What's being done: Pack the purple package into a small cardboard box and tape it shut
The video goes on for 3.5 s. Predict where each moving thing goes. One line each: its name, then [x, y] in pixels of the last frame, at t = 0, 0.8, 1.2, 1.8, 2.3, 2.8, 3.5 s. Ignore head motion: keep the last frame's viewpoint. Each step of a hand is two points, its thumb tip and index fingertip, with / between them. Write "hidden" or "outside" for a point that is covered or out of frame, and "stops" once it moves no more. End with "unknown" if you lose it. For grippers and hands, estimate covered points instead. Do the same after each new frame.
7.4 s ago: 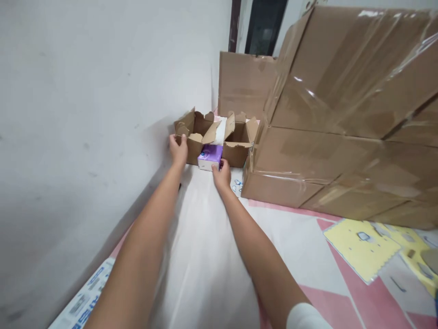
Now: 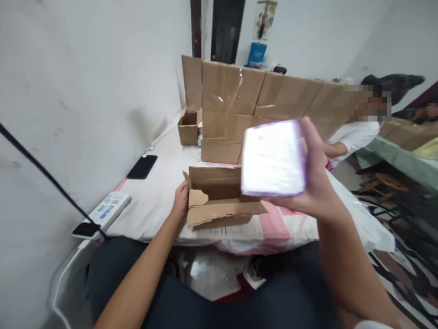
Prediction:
small cardboard box: [220, 197] [221, 197] [218, 203] [220, 206] [220, 211] [221, 209] [221, 205]
purple package: [274, 159] [216, 195] [217, 202] [219, 201] [219, 204] hidden hidden
left hand: [193, 180]/[195, 183] [191, 181]/[197, 184] [192, 183]/[197, 184] [197, 185]/[191, 171] [194, 188]/[196, 190] [197, 197]/[196, 190] [192, 201]/[200, 190]
right hand: [265, 198]/[298, 121] [232, 199]/[215, 191] [234, 192]/[228, 191] [249, 193]/[255, 174] [261, 211]/[267, 182] [248, 201]/[255, 181] [247, 199]/[251, 180]

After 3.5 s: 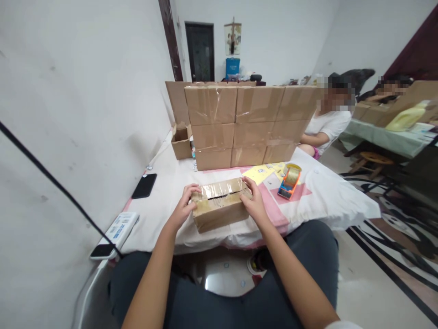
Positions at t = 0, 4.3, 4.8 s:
small cardboard box: [220, 204] [280, 184] [280, 184]
orange and blue tape dispenser: [289, 181] [304, 192] [303, 193]
left hand: [195, 205]/[200, 194] [296, 207]/[285, 214] [295, 207]/[285, 216]
right hand: [242, 194]/[243, 178] [320, 182]/[306, 186] [320, 181]/[308, 184]

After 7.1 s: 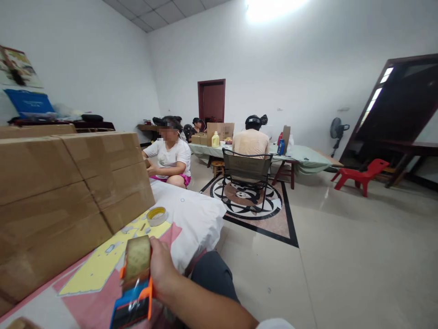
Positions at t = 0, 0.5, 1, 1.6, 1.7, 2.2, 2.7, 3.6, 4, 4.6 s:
orange and blue tape dispenser: [135, 281] [149, 261] [148, 255] [147, 249] stops
right hand: [153, 232]/[146, 242] [163, 222]/[155, 235] unknown

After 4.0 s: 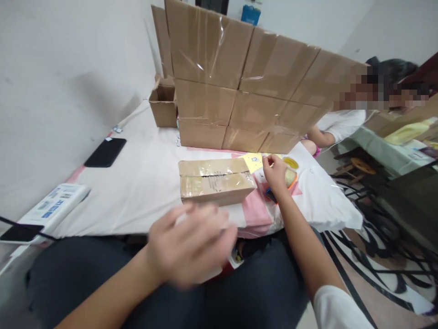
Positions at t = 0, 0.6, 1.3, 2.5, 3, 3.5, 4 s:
small cardboard box: [216, 181] [217, 182] [197, 184] [192, 184] [186, 180] [193, 180] [193, 182]
left hand: [220, 223]/[233, 207] [205, 195]/[222, 188] [190, 192]/[204, 183] unknown
right hand: [264, 158]/[264, 165] [255, 160]/[254, 160] [244, 177]/[243, 181] [229, 205]/[227, 188] [219, 215]/[228, 199] [221, 213]/[226, 197] [223, 206]/[225, 197]

